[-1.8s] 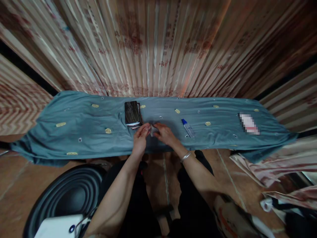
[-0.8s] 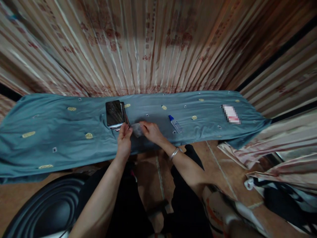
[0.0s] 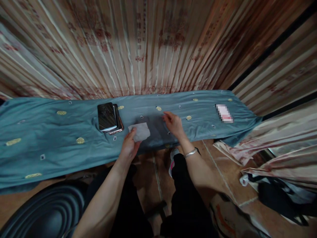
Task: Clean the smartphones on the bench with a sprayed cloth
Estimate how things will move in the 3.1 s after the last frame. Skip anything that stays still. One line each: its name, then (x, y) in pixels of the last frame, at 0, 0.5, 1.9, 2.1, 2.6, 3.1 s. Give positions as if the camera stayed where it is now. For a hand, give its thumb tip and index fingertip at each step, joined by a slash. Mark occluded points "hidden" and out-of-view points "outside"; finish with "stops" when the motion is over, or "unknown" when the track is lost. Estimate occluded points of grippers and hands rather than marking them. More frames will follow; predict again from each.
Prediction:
small grey cleaning cloth: (140, 132) hidden (131, 136) (132, 136) (133, 136) (134, 138)
clear spray bottle with blue cap: (168, 124) (167, 123) (142, 136) (141, 135) (151, 127) (169, 120)
right hand: (164, 117)/(161, 113) (164, 124)/(164, 121) (139, 137)/(133, 129) (139, 137)/(133, 129) (150, 130)/(146, 120) (158, 124)/(159, 117)

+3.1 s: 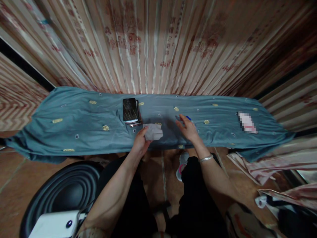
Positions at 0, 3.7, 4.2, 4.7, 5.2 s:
black smartphone with cracked screen: (130, 110) (164, 127) (163, 126) (162, 126) (156, 120)
left hand: (149, 126)/(151, 126) (156, 124)/(160, 128) (154, 127)/(162, 125) (155, 127)/(164, 127) (146, 123)/(153, 120)
right hand: (176, 122)/(176, 116) (171, 114)/(168, 114) unknown

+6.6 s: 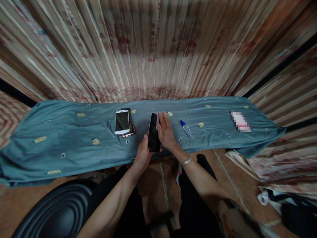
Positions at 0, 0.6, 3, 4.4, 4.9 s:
small grey cleaning cloth: hidden hidden (146, 127) (141, 136) (148, 131)
black smartphone with cracked screen: (154, 133) (148, 127) (143, 128) (135, 127) (144, 128)
left hand: (147, 135)/(153, 129) (139, 133)/(144, 126) (136, 130)/(143, 125) (123, 127)/(136, 123) (135, 130)/(144, 124)
right hand: (158, 125)/(158, 113) (143, 143)/(137, 131) (143, 143)/(143, 126) (142, 151)/(138, 137) (146, 142)/(144, 128)

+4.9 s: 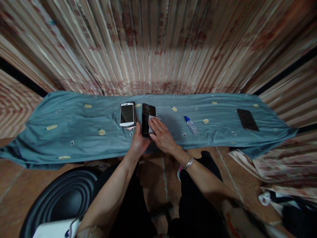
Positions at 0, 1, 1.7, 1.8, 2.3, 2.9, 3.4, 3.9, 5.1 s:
small grey cleaning cloth: (152, 124) hidden (162, 114) (163, 115) (155, 122) (147, 135) (145, 135) (146, 134) (159, 117)
black smartphone with cracked screen: (148, 120) (158, 132) (157, 127) (157, 125) (150, 120) (142, 118) (144, 120) (148, 121) (158, 127)
left hand: (139, 122)/(148, 117) (152, 128)/(159, 126) (150, 126)/(157, 123) (149, 125)/(156, 123) (142, 122)/(149, 116) (132, 119)/(146, 118) (134, 121)/(146, 117) (139, 124)/(153, 122) (150, 127)/(157, 124)
right hand: (150, 135)/(148, 120) (157, 123)/(153, 113) (163, 117)/(162, 108) (163, 117)/(163, 108) (156, 124)/(156, 114) (152, 136)/(147, 127) (148, 135)/(143, 129) (147, 133)/(141, 126) (163, 117)/(160, 109)

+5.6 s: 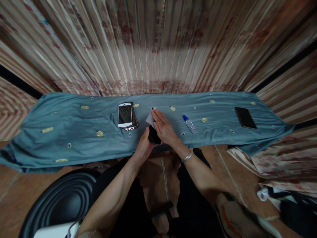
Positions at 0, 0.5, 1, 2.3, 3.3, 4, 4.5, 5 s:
small grey cleaning cloth: (151, 118) (155, 118) (149, 121) (147, 130) (156, 119) (146, 131) (141, 132) (144, 134)
black smartphone with cracked screen: (154, 129) (153, 126) (153, 129) (144, 120) (160, 136) (153, 122) (147, 121) (140, 119)
left hand: (149, 126)/(155, 124) (146, 126)/(152, 123) (145, 127)/(153, 124) (136, 122)/(145, 118) (153, 132)/(160, 129) (141, 126)/(151, 123) (136, 122)/(147, 125) (130, 121)/(141, 119)
right hand: (154, 123)/(150, 111) (158, 121)/(154, 111) (153, 125)/(148, 114) (151, 135)/(145, 124) (161, 123)/(157, 112) (149, 137)/(144, 124) (146, 142)/(137, 132) (150, 140)/(142, 131)

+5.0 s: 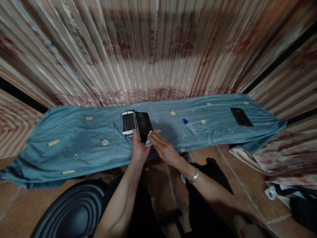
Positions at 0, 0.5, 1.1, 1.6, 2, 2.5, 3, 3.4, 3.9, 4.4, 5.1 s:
small grey cleaning cloth: (149, 139) (149, 138) (156, 127) (169, 121) (168, 123) (160, 136) (153, 142) (150, 142) (145, 143) (147, 139) (156, 122)
black smartphone with cracked screen: (144, 126) (151, 127) (160, 137) (163, 133) (160, 130) (150, 126) (147, 127) (148, 127) (150, 127) (151, 126) (159, 134)
left hand: (135, 128)/(145, 125) (139, 128)/(151, 127) (152, 134)/(159, 132) (156, 133)/(161, 132) (153, 131)/(157, 131) (141, 129)/(148, 124) (136, 129)/(146, 123) (137, 128)/(147, 124) (136, 130)/(148, 130) (139, 129)/(150, 130) (150, 132)/(158, 129)
right hand: (155, 145)/(147, 137) (155, 146)/(146, 136) (162, 131)/(153, 122) (170, 123)/(166, 116) (167, 123)/(163, 118) (161, 137)/(154, 136) (158, 143)/(153, 136) (154, 143)/(149, 136) (148, 144)/(144, 137) (150, 141)/(146, 132) (161, 123)/(158, 117)

